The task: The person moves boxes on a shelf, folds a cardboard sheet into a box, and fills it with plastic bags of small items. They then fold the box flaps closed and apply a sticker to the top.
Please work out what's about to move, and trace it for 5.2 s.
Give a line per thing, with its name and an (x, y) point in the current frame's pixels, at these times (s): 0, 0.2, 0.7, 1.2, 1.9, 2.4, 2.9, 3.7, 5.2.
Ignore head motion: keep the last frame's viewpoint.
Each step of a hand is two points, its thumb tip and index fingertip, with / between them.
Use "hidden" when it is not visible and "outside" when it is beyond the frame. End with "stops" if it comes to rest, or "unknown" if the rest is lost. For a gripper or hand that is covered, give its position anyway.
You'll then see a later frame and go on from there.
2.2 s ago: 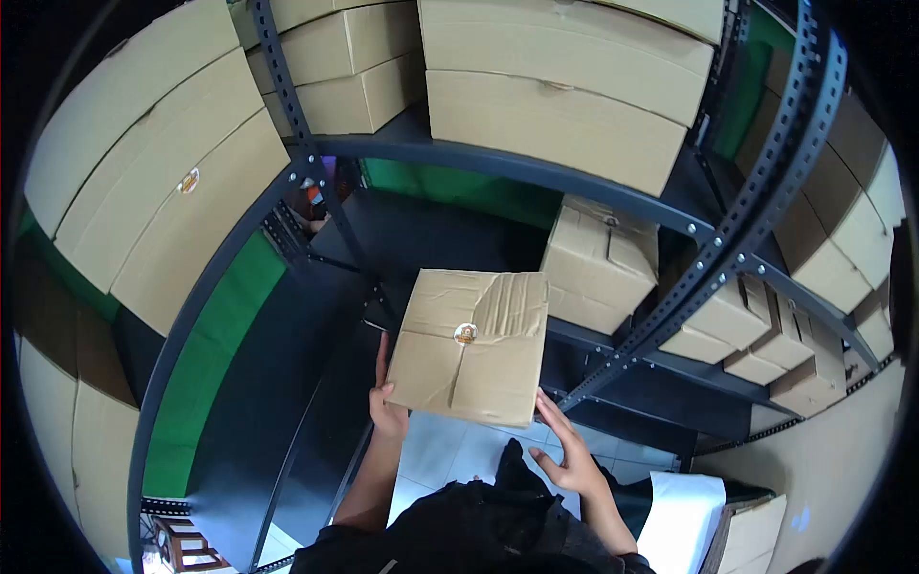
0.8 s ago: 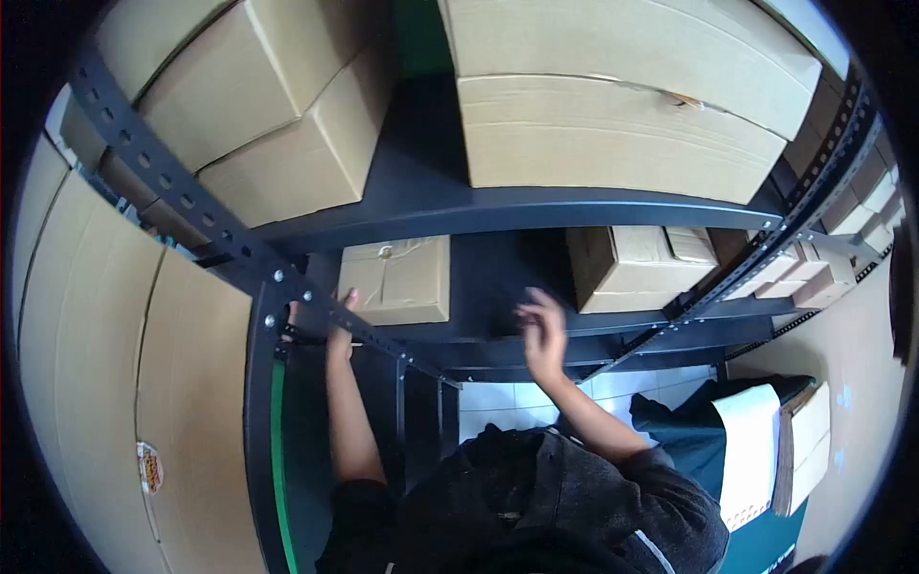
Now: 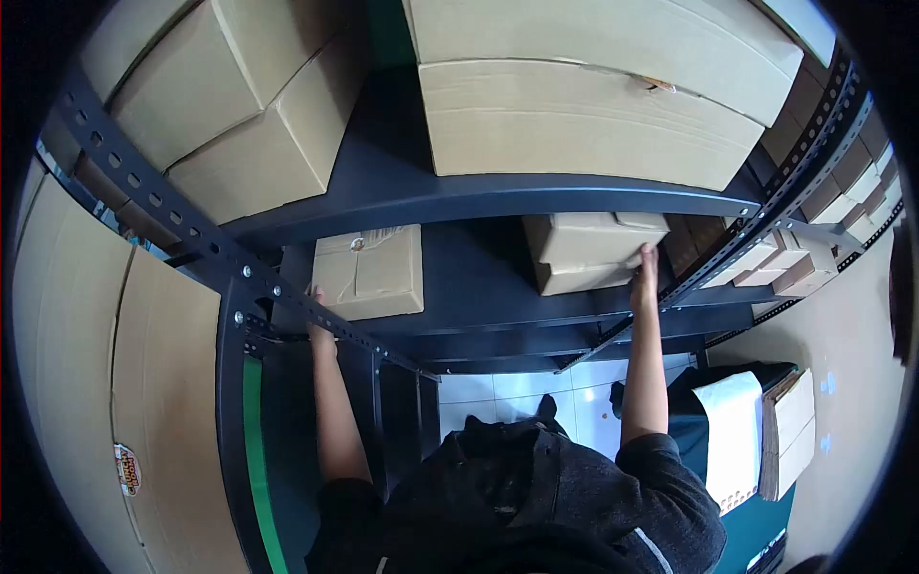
closed cardboard box with round sticker: (368, 271) (367, 307) (367, 307) (367, 307) (367, 307) (367, 307) (367, 307) (367, 307) hidden
closed cardboard box with tucked flaps: (600, 240) (570, 234) (571, 232) (368, 253) (358, 253) stops
closed cardboard box with round sticker: (583, 278) (583, 278) (583, 278) (583, 278) (583, 278) (530, 250) (470, 254) (480, 255) (515, 277)
left hand: (317, 293)/(310, 286) (292, 324)/(272, 320) (516, 221)/(506, 204) (342, 251)/(293, 248) (297, 307)/(290, 297) (301, 314)/(298, 302) (301, 310)/(295, 298) (320, 326)/(283, 324) (726, 493)/(740, 464)
right hand: (648, 245)/(646, 238) (625, 240)/(619, 228) (643, 217)/(623, 206) (436, 219)/(434, 211) (429, 248)/(444, 221) (556, 237)/(583, 218) (491, 254)/(534, 233) (509, 260)/(535, 235) (708, 567)/(725, 570)

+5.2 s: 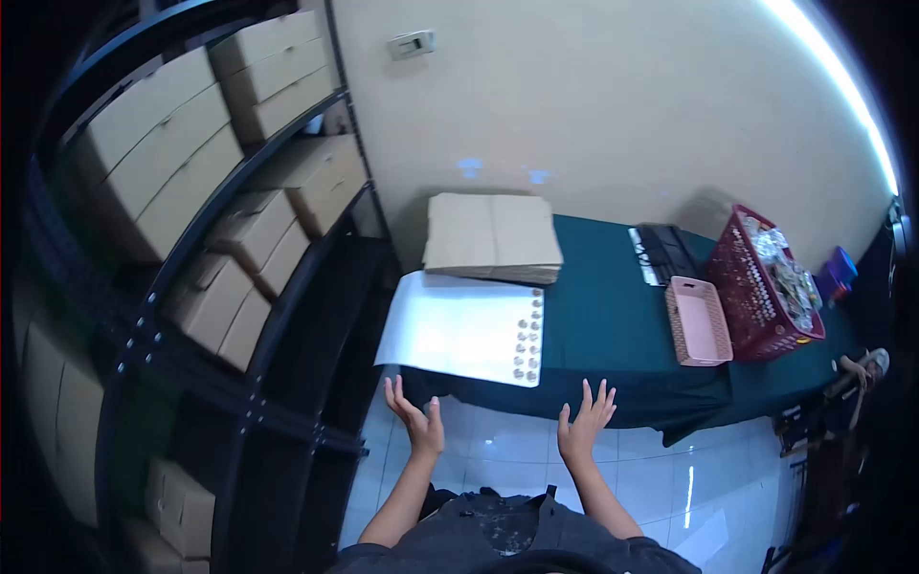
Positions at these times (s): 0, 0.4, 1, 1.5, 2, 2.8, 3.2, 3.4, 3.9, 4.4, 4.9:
foldable cardboard carton: (491, 231) (491, 231) (490, 230) (544, 211) (645, 228) (639, 242) (642, 256) (641, 242) (668, 250) (658, 255) (646, 269)
left hand: (434, 400)/(397, 379) (415, 295)/(407, 283) (440, 250)/(429, 240) (501, 239)/(486, 221) (631, 269)/(629, 251) (657, 265)/(632, 258) (624, 265)/(614, 246) (598, 256)/(579, 242) (608, 250)/(606, 226) (629, 233)/(618, 216) (596, 278)/(616, 276)
right hand: (568, 410)/(588, 383) (578, 366)/(597, 345) (546, 247)/(560, 244) (592, 239)/(585, 243) (667, 222)/(661, 217) (652, 265)/(641, 261) (657, 271)/(659, 251) (681, 264)/(680, 247) (702, 270)/(696, 287) (651, 241)/(649, 229) (664, 263)/(668, 244)

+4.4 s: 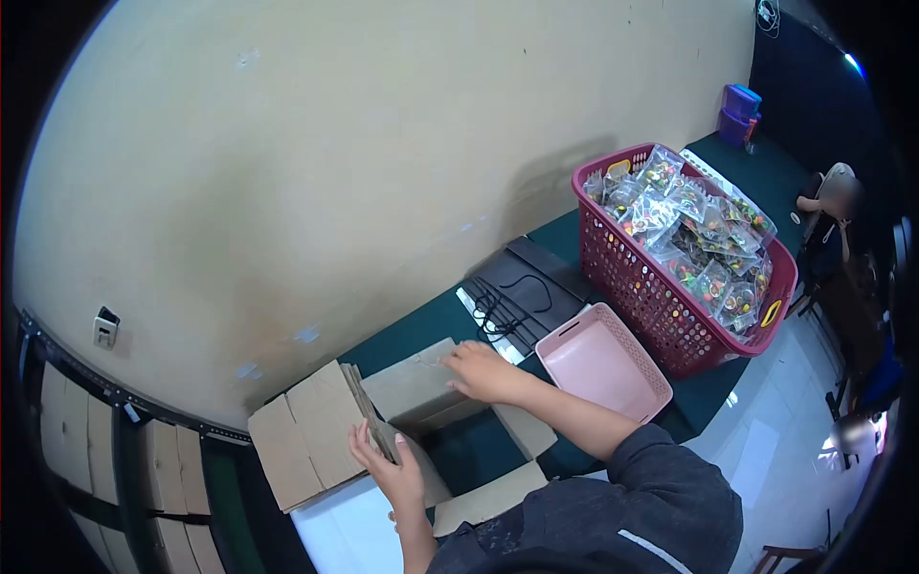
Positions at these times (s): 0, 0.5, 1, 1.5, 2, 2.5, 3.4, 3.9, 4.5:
foldable cardboard carton: (459, 438) (460, 451) (456, 440) (452, 435) (475, 440) (489, 431) (482, 428) (481, 435) (473, 439)
left hand: (398, 438)/(369, 424) (404, 494)/(429, 473) (438, 477)/(385, 454) (422, 459)/(405, 419) (448, 435)/(441, 394) (488, 423)/(468, 402) (451, 414)/(446, 406) (490, 426)/(470, 375) (459, 398)/(450, 374)
right hand: (452, 387)/(443, 362) (497, 382)/(489, 347) (492, 389)/(479, 375) (496, 420)/(531, 335) (536, 465)/(504, 430) (548, 413)/(548, 382) (537, 431)/(531, 382) (535, 420)/(539, 369) (532, 422)/(515, 405)

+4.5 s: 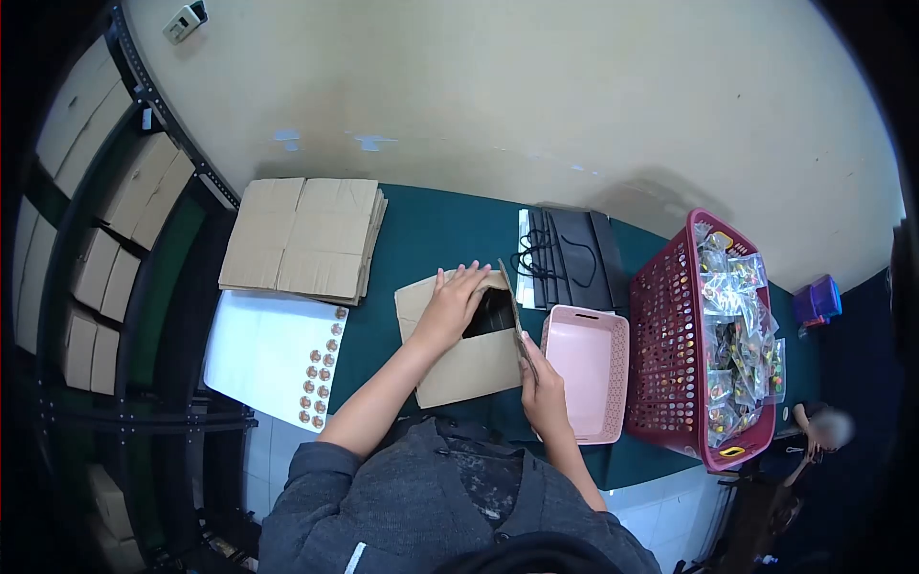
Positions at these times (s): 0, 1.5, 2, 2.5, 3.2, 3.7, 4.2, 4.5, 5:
foldable cardboard carton: (462, 340) (479, 293) (462, 355) (465, 319) (451, 318) (446, 343) (445, 352) (446, 341) (441, 341)
left hand: (478, 294)/(488, 269) (358, 297)/(396, 287) (423, 359)/(399, 298) (402, 345)/(400, 315) (421, 371)/(413, 363) (426, 384)/(416, 344) (417, 290)/(415, 285) (413, 308)/(397, 274) (394, 360)/(392, 321)
right hand: (525, 366)/(524, 339) (580, 304)/(544, 288) (511, 337)/(520, 317) (505, 342)/(534, 305) (481, 329)/(484, 286) (469, 294)/(475, 284) (471, 305)/(478, 299) (477, 310)/(490, 284) (485, 367)/(497, 332)

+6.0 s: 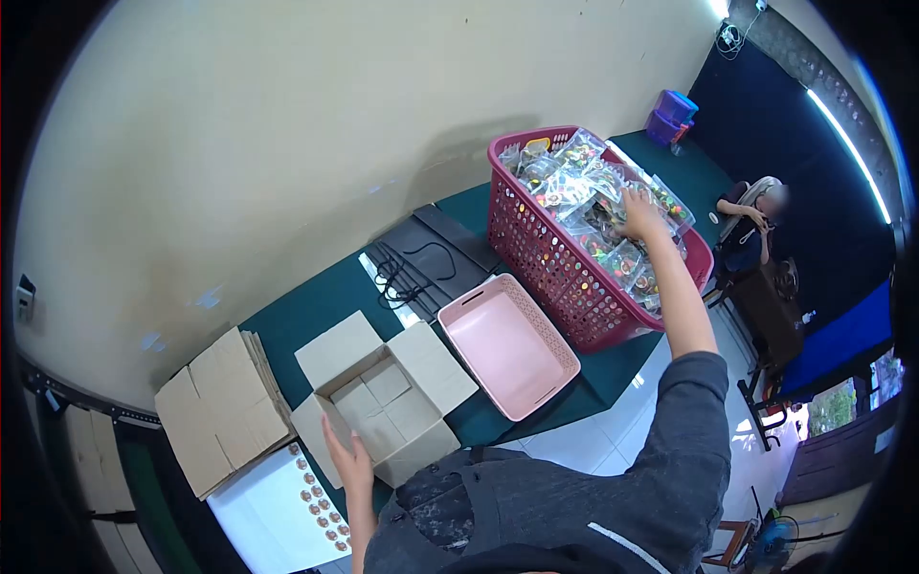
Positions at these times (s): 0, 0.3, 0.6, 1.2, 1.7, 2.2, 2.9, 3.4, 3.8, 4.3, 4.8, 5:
clear plastic bag of colorful small items: (658, 210) (643, 215) (608, 228) (592, 224) (361, 386) (371, 400) (393, 397) (395, 422) (381, 393) (392, 410) (395, 391) (371, 411)
left hand: (354, 436)/(324, 416) (350, 442)/(325, 421) (344, 441)/(324, 420) (374, 413)/(358, 389) (367, 397)/(356, 385) (360, 407)/(367, 404) (407, 415)/(383, 389) (372, 405)/(379, 405) (384, 407)/(371, 380) (372, 410)/(386, 402) (428, 429)/(383, 387) (383, 414)/(373, 399)
right hand: (617, 229)/(624, 190) (620, 225)/(620, 217) (623, 244)/(622, 230) (639, 235)/(623, 216) (391, 390)/(389, 367) (390, 395)/(381, 397) (398, 385)/(391, 390) (406, 394)/(393, 403) (395, 397)/(377, 381) (398, 378)/(390, 392) (421, 343)/(392, 356) (413, 358)/(397, 368)

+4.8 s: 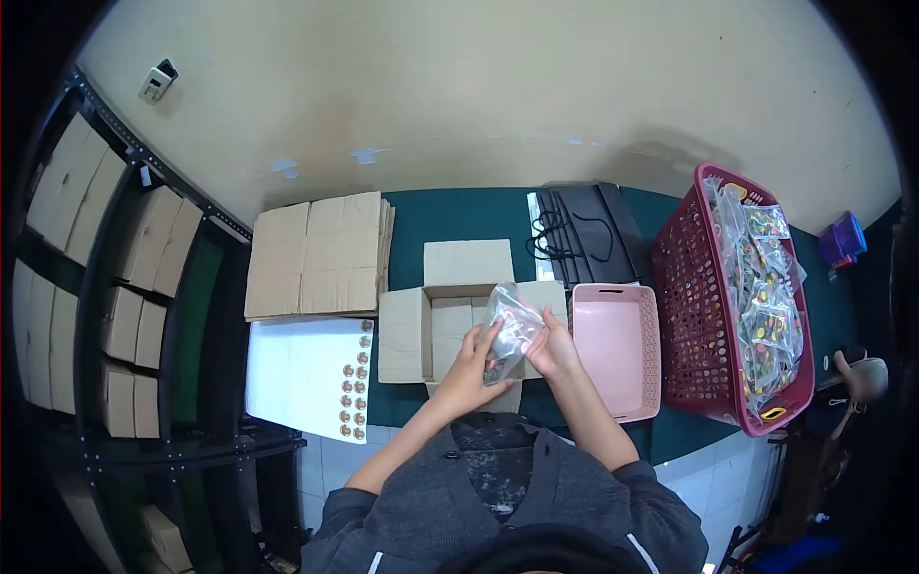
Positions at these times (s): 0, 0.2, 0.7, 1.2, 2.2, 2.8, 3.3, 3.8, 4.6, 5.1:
clear plastic bag of colorful small items: (508, 331) (473, 335) (476, 337) (468, 349) (457, 327) (458, 324) (454, 332) stops
clear plastic bag of colorful small items: hidden hidden hidden hidden hidden (765, 323) (671, 306) (504, 321) (512, 335) (512, 340)
left hand: (512, 383)/(501, 321) (483, 345)/(478, 326) (464, 344)/(484, 346) (461, 344)/(471, 345) (471, 356)/(467, 339) (476, 345)/(470, 334) (517, 343)/(516, 330) (510, 357)/(510, 322) (504, 338)/(513, 333) (515, 354)/(509, 331)
right hand: (553, 303)/(520, 298) (539, 312)/(515, 312) (488, 335)/(476, 345) (485, 341)/(482, 356) (626, 289)/(649, 261) (761, 354)/(778, 304) (668, 338)/(687, 289) (583, 335)/(605, 282) (520, 339)/(509, 329) (523, 337)/(512, 332)

